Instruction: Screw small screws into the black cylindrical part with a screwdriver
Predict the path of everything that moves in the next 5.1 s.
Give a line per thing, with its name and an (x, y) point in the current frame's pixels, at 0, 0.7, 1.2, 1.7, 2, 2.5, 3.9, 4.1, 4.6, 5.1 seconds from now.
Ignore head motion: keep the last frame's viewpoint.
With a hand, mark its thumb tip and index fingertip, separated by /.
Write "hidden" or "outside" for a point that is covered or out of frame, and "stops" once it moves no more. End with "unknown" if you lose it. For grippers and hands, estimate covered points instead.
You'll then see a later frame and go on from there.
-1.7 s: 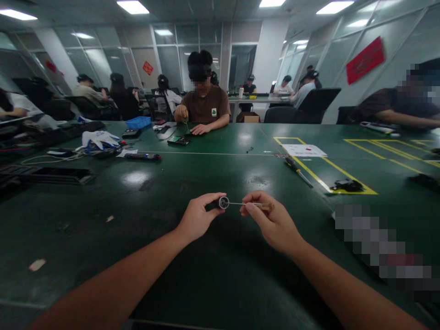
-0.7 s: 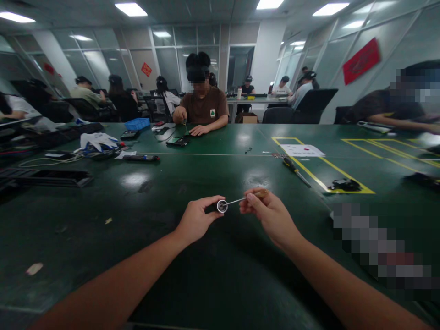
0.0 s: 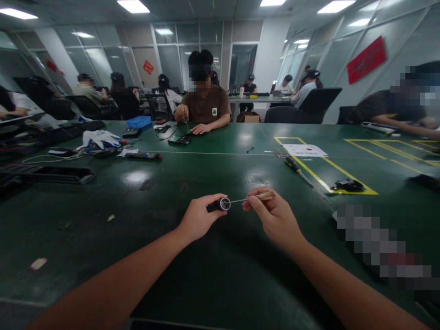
right hand: (250, 197)/(248, 197) (247, 201)/(245, 200) (250, 198)/(247, 203) (248, 200)/(246, 202) (249, 194)/(247, 197) (245, 201)/(243, 203) (248, 199)/(243, 202) (247, 198)/(244, 201) (255, 189)/(254, 193) (248, 196)/(245, 200)

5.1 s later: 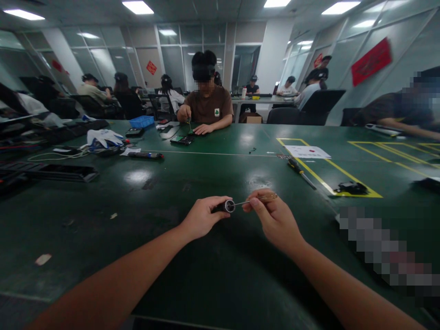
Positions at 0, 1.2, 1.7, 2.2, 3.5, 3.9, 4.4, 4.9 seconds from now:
small screwdriver with amber handle: (255, 201) (255, 206) (256, 198) (256, 200) (263, 190) (258, 196) stops
right hand: (251, 197)/(248, 200) (247, 205)/(245, 206) (254, 193)/(254, 192) (251, 199)/(250, 201) (261, 188)/(255, 195) (257, 192)/(253, 194) (251, 201)/(247, 200) (256, 190)/(253, 198)

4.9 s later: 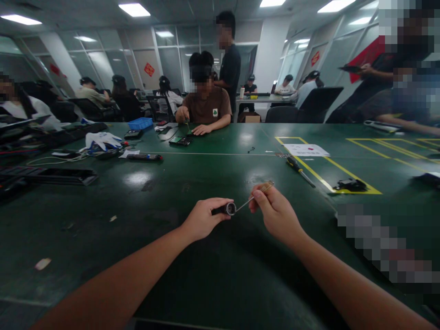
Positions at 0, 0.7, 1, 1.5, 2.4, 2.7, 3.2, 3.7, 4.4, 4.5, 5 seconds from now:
right hand: (255, 189)/(252, 197) (249, 199)/(245, 199) (249, 196)/(245, 198) (248, 196)/(245, 197) (249, 198)/(245, 200) (244, 205)/(240, 205) (248, 201)/(244, 203) (249, 201)/(246, 203) (249, 202)/(245, 202) (246, 203)/(242, 203) (249, 200)/(245, 202)

